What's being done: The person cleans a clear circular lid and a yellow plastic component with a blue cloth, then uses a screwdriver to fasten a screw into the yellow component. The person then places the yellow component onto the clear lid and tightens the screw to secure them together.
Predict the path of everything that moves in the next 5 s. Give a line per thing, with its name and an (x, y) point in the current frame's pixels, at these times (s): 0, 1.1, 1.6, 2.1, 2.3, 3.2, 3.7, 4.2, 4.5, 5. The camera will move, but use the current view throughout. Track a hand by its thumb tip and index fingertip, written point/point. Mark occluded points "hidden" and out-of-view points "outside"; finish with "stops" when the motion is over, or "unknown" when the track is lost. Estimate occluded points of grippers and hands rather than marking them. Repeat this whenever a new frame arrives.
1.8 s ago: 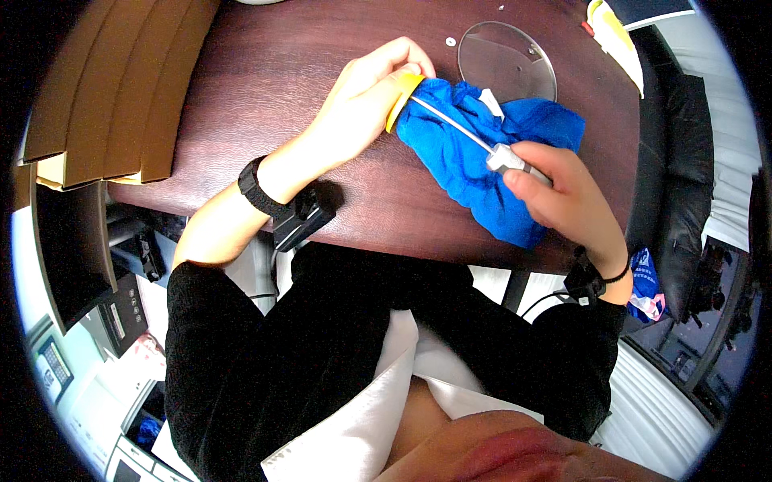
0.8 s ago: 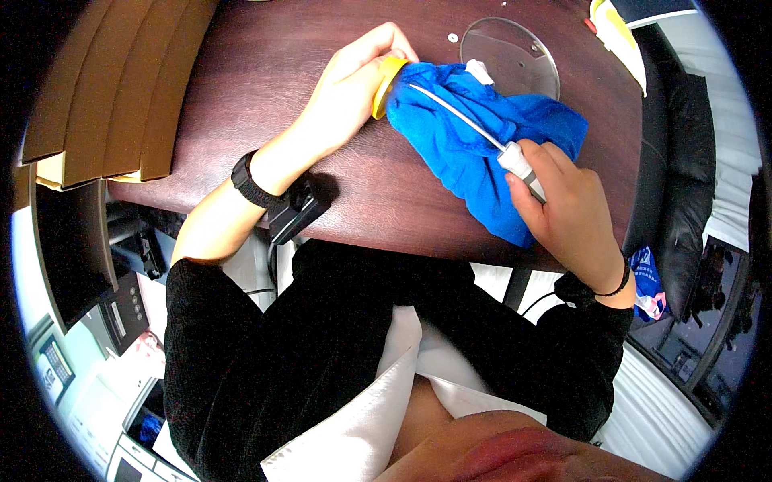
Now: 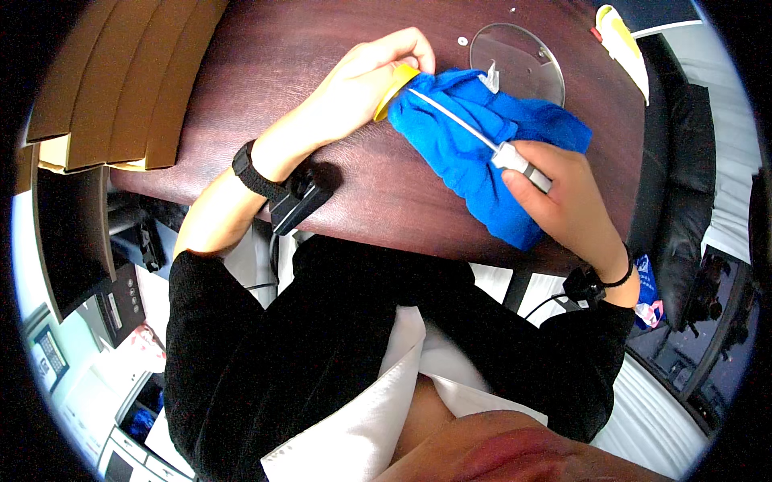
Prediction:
yellow plastic lid knob: (394, 89) (339, 25) (360, 41) (311, 7) (331, 16) (354, 28) (364, 31) (361, 29) stops
blue cloth: (487, 147) (438, 126) (455, 153) (454, 153) (455, 151) (446, 156) (444, 139) (440, 124) (440, 124) (447, 129)
screwdriver with gray and white handle: (496, 149) (516, 96) (414, 35) (456, 57) (453, 51) (413, 29) (414, 103) (476, 64) (529, 109) (481, 106)
left hand: (422, 68)/(420, 83) outside/(367, 2) (376, 8)/(393, 18) outside outside (355, 2)/(387, 11) (362, 8)/(388, 10) (358, 9)/(384, 10) (358, 7)/(383, 8) (370, 10)/(388, 17)
right hand: (504, 177)/(507, 156) (500, 120)/(511, 109) (376, 59)/(394, 36) (414, 74)/(431, 77) (408, 68)/(420, 61) (382, 46)/(396, 22) (437, 102)/(460, 73) (470, 98)/(473, 72) (535, 138)/(532, 116) (492, 126)/(496, 111)

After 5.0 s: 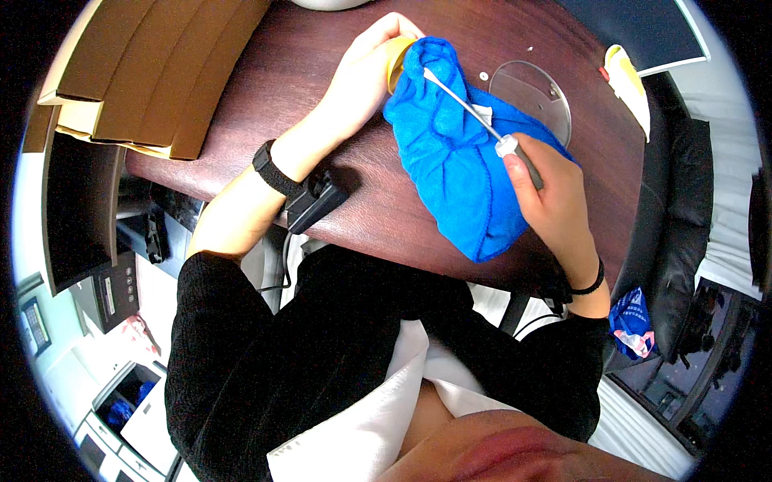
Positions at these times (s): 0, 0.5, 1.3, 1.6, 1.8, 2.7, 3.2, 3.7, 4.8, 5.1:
yellow plastic lid knob: (398, 60) (407, 59) (404, 60) (389, 46) (388, 42) (402, 51) (406, 78) (424, 77) (370, 33) (374, 36)
screwdriver with gray and white handle: (499, 139) (484, 144) (490, 142) (496, 133) (480, 131) (487, 123) (478, 143) (507, 151) (589, 193) (586, 191)
left hand: (411, 39)/(426, 48) (419, 44)/(430, 59) (405, 32)/(416, 43) (393, 30)/(409, 37) (389, 29)/(404, 34) (404, 30)/(415, 38) (412, 50)/(415, 52) (428, 35)/(436, 46) (374, 1)/(381, 3) (380, 5)/(387, 6)
right hand: (508, 158)/(512, 144) (489, 164)/(496, 143) (498, 164)/(512, 147) (495, 157)/(513, 135) (477, 156)/(495, 131) (495, 150)/(507, 121) (502, 144)/(477, 172) (525, 171)/(512, 163) (586, 215)/(597, 200) (545, 152)/(572, 111)

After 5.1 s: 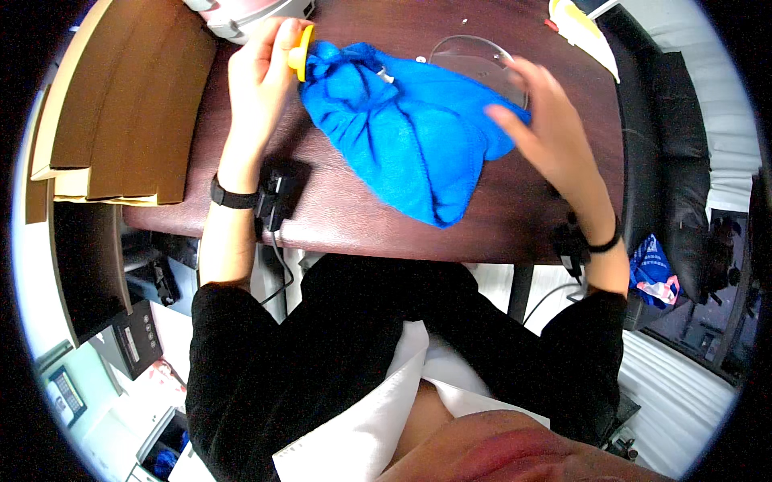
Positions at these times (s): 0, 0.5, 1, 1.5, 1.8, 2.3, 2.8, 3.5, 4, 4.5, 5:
yellow plastic lid knob: (300, 54) (291, 53) (285, 47) (306, 54) (292, 46) (305, 54) (315, 67) (299, 56) (310, 70) (316, 66) (318, 64)
blue cloth: (413, 127) (395, 146) (402, 143) (407, 155) (406, 147) (406, 157) (402, 151) (429, 137) (513, 154) (541, 161) (541, 161)
screwdriver with gray and white handle: (561, 141) (548, 125) stops
left hand: (296, 26)/(307, 24) (280, 31)/(294, 30) (265, 21)/(307, 29) (284, 27)/(312, 34) (267, 31)/(307, 33) (286, 29)/(317, 39) (313, 38)/(330, 53) (294, 32)/(288, 54) (310, 46)/(293, 60) (308, 40)/(295, 48) (313, 38)/(299, 46)
right hand: (493, 114)/(510, 66) (314, 65)/(329, 46) (358, 49)/(366, 26) (333, 87)/(333, 61) (346, 62)/(341, 38) (335, 88)/(324, 63) (334, 65)/(338, 48) (408, 51)/(411, 34) (603, 141)/(597, 117) (448, 385)/(451, 374) (465, 385)/(481, 366)

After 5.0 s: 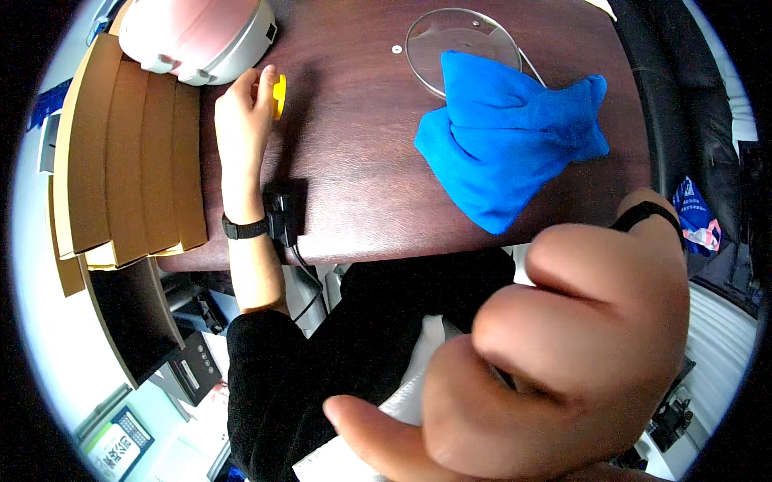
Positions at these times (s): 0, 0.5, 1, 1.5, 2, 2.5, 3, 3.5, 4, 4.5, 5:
yellow plastic lid knob: (279, 95) (281, 88) (263, 100) stops
blue cloth: (507, 135) (507, 135) (507, 135) (529, 155) (516, 162) stops
clear round glass lid: (463, 49) (463, 49) (463, 49) (463, 49) (463, 49) (473, 48) (473, 53) (473, 51) (474, 6) (336, 72) (275, 99)
small white washer: (396, 49) (396, 49) (396, 49) (396, 49) (396, 49) (386, 49) (395, 50) (382, 39) (332, 40) (362, 81) (350, 76)
left hand: (270, 68)/(263, 78) (268, 70)/(259, 81) (254, 78)/(246, 91) (270, 85)/(247, 95) (345, 61)/(337, 48) (382, 54)/(376, 45) (393, 50)/(386, 52) (371, 40)/(372, 42) (326, 44)/(330, 46) (362, 83)/(359, 84) (349, 76)/(350, 77)
right hand: (455, 402)/(464, 387) (432, 421)/(456, 395) (398, 32)/(392, 25) (477, 77)/(504, 86) (469, 31)/(494, 26) (460, 33)/(483, 22) (446, 40)/(478, 25) (441, 44)/(474, 15) (441, 44)/(457, 21) (425, 84)/(426, 76) (402, 95)/(403, 87)

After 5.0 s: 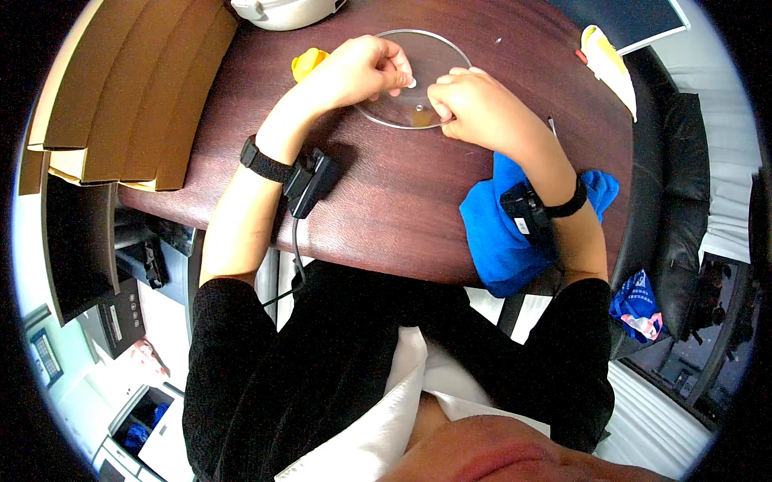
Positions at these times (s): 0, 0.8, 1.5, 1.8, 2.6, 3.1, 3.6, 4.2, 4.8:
yellow plastic lid knob: (309, 65) (309, 65) (309, 65) (309, 65) (386, 48) (422, 55) (422, 59) (430, 58) (429, 59)
clear round glass lid: (411, 80) (404, 84) (409, 61) (423, 48) (430, 39) (408, 55) (411, 59) stops
small white washer: (413, 83) (409, 82) (428, 61) (426, 48) (434, 38) (417, 54) (419, 58) stops
left hand: (406, 82)/(405, 83) (401, 80)/(393, 76) (405, 52)/(387, 49) (326, 12)/(311, 16) (354, 43)/(369, 31) (378, 45)/(401, 39) (327, 9)/(407, 42) (349, 25)/(410, 42) (360, 45)/(412, 43)
right hand: (444, 122)/(450, 116) (438, 48)/(439, 49) (452, 27)/(442, 22) (476, 30)/(462, 25) (487, 29)/(472, 25) (467, 31)/(452, 31) stops

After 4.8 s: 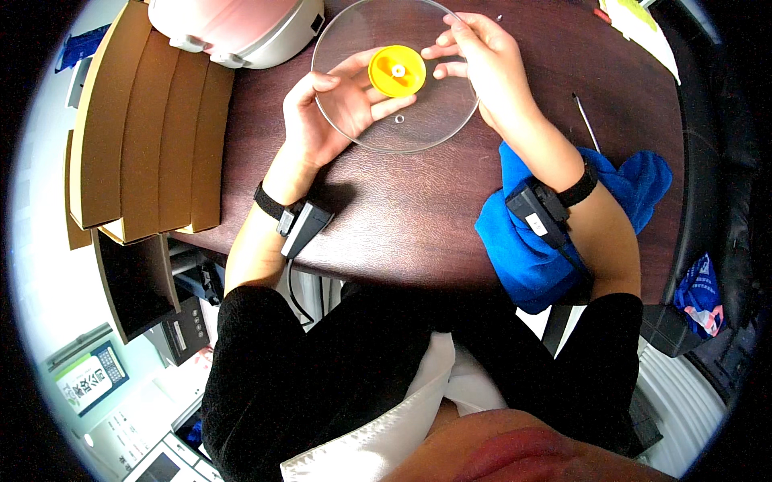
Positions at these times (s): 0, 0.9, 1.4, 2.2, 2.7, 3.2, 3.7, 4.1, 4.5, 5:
yellow plastic lid knob: (397, 71) (384, 65) (376, 68) (361, 72) (372, 82) (373, 86) (373, 91) stops
clear round glass lid: (397, 72) (387, 66) (385, 69) (380, 76) (394, 82) stops
small white washer: (398, 71) (386, 64) (385, 67) (383, 72) (396, 81) stops
small metal screw: (499, 18) hidden hidden (397, 59) (395, 77) (395, 83) stops
right hand: (454, 23)/(439, 19) (481, 13)/(482, 11) (499, 13)/(503, 15) (406, 61)/(400, 59) (400, 77)/(398, 68) (406, 84)/(402, 75) (406, 82)/(400, 74) (401, 83)/(399, 74) (407, 83)/(405, 75) (403, 81)/(406, 74)

